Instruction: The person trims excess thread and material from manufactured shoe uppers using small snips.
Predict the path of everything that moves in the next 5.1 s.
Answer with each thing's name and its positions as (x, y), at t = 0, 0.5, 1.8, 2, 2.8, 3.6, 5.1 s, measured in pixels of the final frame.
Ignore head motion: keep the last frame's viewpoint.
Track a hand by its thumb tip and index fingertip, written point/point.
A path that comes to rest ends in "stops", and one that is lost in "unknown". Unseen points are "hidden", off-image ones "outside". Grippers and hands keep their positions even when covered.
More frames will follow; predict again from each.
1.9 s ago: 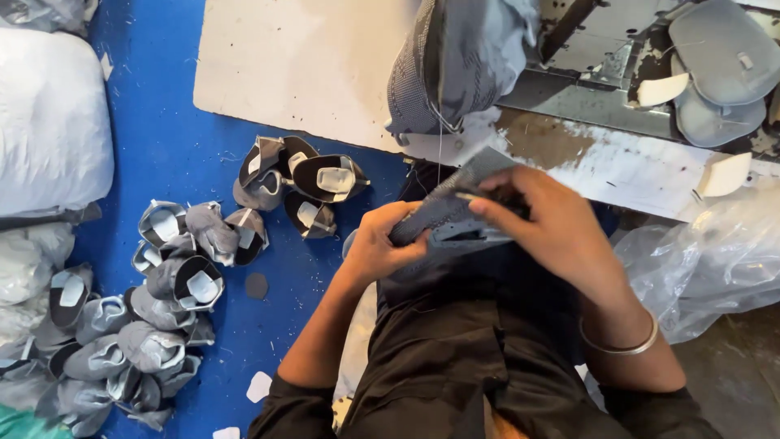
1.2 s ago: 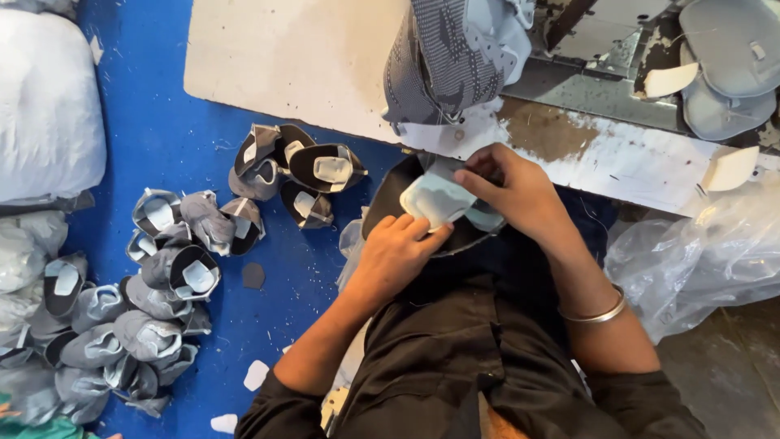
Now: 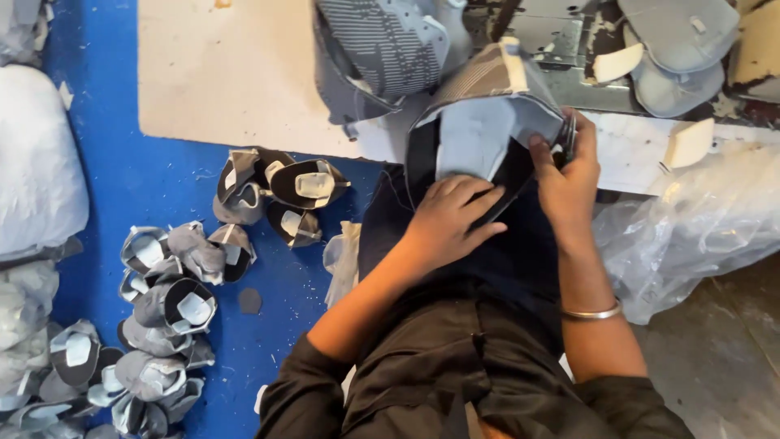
small green-handled thread snips: (567, 140) (579, 113) (482, 178) (478, 173) (532, 170) (479, 137) (465, 185)
grey knit shoe upper: (485, 128) (472, 131) (477, 127) (476, 126) (478, 152) (468, 126) (491, 114)
left hand: (492, 221)/(496, 188) (466, 160)/(458, 129) (451, 167)/(457, 164) (452, 162)/(456, 159) (468, 150)/(484, 137) (445, 129)/(447, 125) (406, 172)/(395, 150)
right hand: (535, 137)/(560, 111) (559, 119)/(557, 105) (480, 189)/(494, 174) (471, 181)/(485, 170) (540, 175)/(528, 173) (471, 145)/(486, 129) (471, 199)/(469, 159)

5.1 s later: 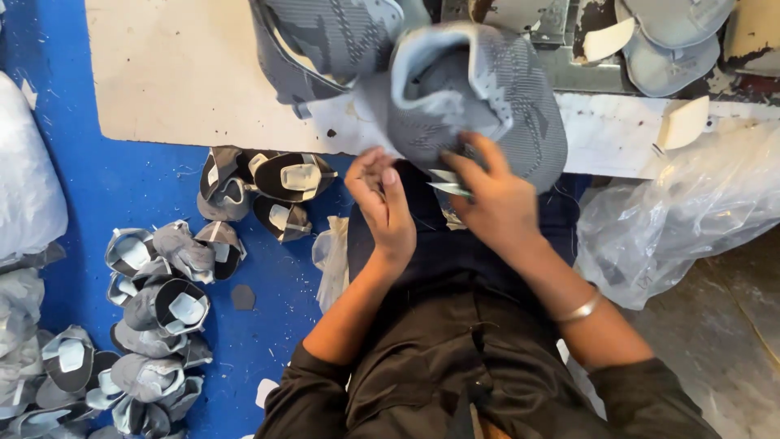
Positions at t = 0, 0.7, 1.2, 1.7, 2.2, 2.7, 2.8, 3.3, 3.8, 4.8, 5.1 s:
small green-handled thread snips: (453, 183) (565, 168) (509, 166) (507, 152) (550, 144) (557, 148) (558, 144) (566, 135) (555, 154) (532, 182) (543, 194)
grey knit shoe upper: (475, 107) (461, 111) (460, 109) (459, 112) (450, 132) (438, 140) (433, 140) (458, 173) (462, 177) (445, 190) (439, 201)
left hand: (391, 175)/(378, 153) (480, 166)/(466, 139) (466, 149)/(461, 140) (446, 148)/(443, 145) (430, 157)/(427, 145) (446, 166)/(372, 141) (433, 160)/(351, 136) (431, 206)/(379, 140) (448, 213)/(396, 157) (422, 218)/(435, 196) (416, 209)/(420, 180)
right hand: (461, 196)/(455, 157) (589, 152)/(556, 138) (495, 169)/(510, 146) (496, 159)/(514, 140) (511, 160)/(539, 142) (524, 153)/(524, 157) (530, 145)/(526, 151) (536, 134)/(534, 141) (527, 175)/(526, 143) (508, 195)/(512, 144) (554, 203)/(535, 172)

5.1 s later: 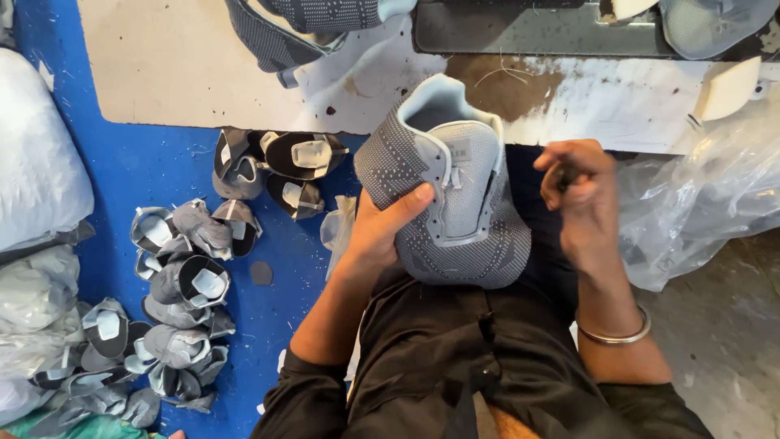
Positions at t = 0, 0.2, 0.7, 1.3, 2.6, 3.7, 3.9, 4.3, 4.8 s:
small green-handled thread snips: (564, 174) (527, 168) (519, 171) (519, 166) (530, 153) (508, 174) (512, 177) stops
grey knit shoe upper: (448, 183) (452, 174) (456, 174) (461, 179) (436, 179) (433, 180) (435, 181) (442, 186) (450, 193)
left hand: (423, 192)/(428, 160) (431, 184)/(433, 150) (438, 187)/(445, 150) (441, 184)/(451, 150) (440, 195)/(440, 156) (425, 193)/(433, 156) (427, 195)/(435, 160) (432, 200)/(439, 164) (435, 202)/(450, 170)
right hand: (576, 184)/(556, 149) (511, 184)/(530, 151) (503, 185)/(529, 152) (518, 185)/(530, 149) (511, 169)/(538, 150) (496, 193)/(522, 160) (495, 191)/(526, 161) (504, 194)/(529, 157) (509, 202)/(521, 162)

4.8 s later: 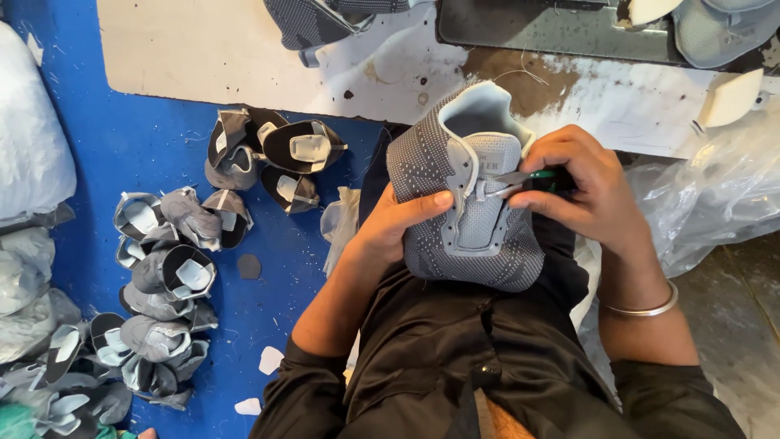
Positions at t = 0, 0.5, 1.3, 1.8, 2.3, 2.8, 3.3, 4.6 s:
small green-handled thread snips: (524, 179) (528, 178) (552, 182) (556, 174) (559, 166) (562, 160) (554, 183) (633, 218)
grey knit shoe upper: (464, 187) (462, 179) (446, 165) (503, 94) (498, 114) (111, 210) (100, 191) (100, 191)
grey knit shoe upper: (366, 6) (366, 6) (366, 6) (366, 6) (366, 6) (366, 6) outside (554, 117)
stack of grey shoe uppers with pale lining: (302, 27) (302, 27) (302, 27) (302, 27) (302, 27) (302, 27) (319, 10) (290, 24)
left hand: (442, 198)/(456, 168) (443, 195)/(452, 164) (422, 185)/(431, 150) (534, 206)/(538, 172) (439, 168)/(423, 142) (168, 257)/(172, 224) (356, 17)/outside (374, 130)/(313, 116)
right hand: (514, 202)/(529, 164) (523, 193)/(541, 170) (553, 198)/(560, 172) (553, 140)/(540, 115) (545, 144)/(534, 117) (547, 171)/(520, 161) (538, 185)/(520, 182) (586, 223)/(587, 213)

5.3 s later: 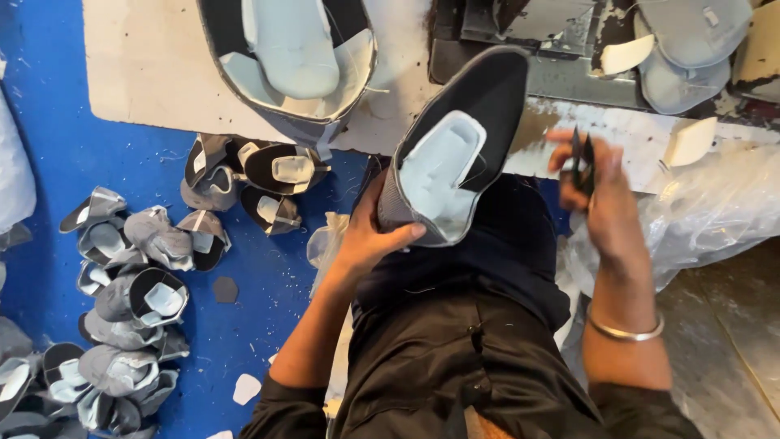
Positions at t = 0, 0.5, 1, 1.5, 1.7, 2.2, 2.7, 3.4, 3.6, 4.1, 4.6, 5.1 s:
small green-handled thread snips: (583, 162) (577, 155) (571, 148) (610, 105) (609, 140) (498, 210) (542, 173) (481, 154) (468, 145) (460, 150) (444, 146) (514, 158)
grey knit shoe upper: (451, 152) (428, 164) (486, 230) (505, 192) (465, 97) (462, 99) (454, 104) (448, 105) (441, 101) (441, 105) (439, 102) (436, 114)
left hand: (420, 230)/(399, 167) (407, 233)/(387, 173) (424, 299)/(433, 224) (448, 234)/(495, 231) (386, 148)/(416, 116) (437, 130)/(446, 101) (474, 152)/(485, 136) (444, 136)/(443, 133) (426, 132)/(425, 133) (432, 158)/(418, 138) (422, 153)/(415, 143) (427, 194)/(406, 157)
right hand: (610, 147)/(548, 142) (445, 27)/(472, 22) (582, 124)/(551, 139) (576, 124)/(576, 107) (560, 149)/(571, 130) (486, 210)/(486, 195) (554, 182)/(530, 168) (468, 162)/(486, 145) (465, 154)/(480, 145) (458, 164)/(475, 145) (444, 154)/(456, 141) (487, 167)/(493, 145)

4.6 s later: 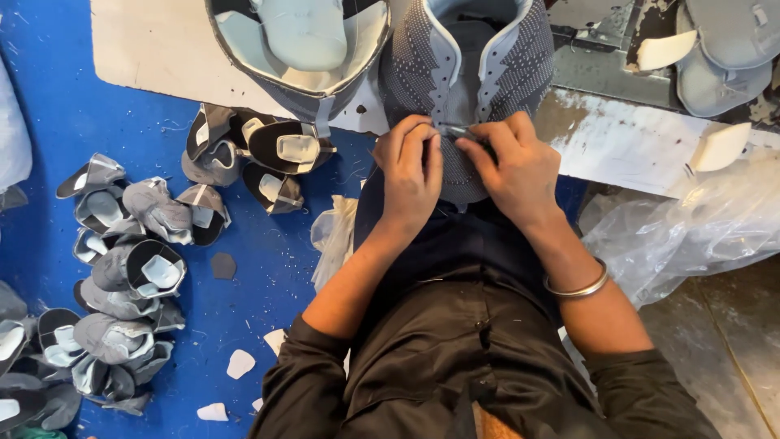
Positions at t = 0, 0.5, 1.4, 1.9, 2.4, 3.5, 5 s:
small green-handled thread snips: (463, 134) (536, 150) (543, 147) (486, 143) (495, 143) (484, 171) (488, 103)
left hand: (438, 141)/(432, 130) (443, 184)/(423, 144) (462, 146)/(463, 130) (445, 126)/(443, 125) (426, 128)/(425, 125) (462, 110)/(463, 95) (442, 82)/(440, 75)
right hand: (462, 143)/(476, 130) (508, 159)/(514, 136) (558, 149)/(546, 127) (480, 151)/(497, 141) (491, 149)/(504, 140) (468, 179)/(485, 153) (478, 114)/(498, 93)

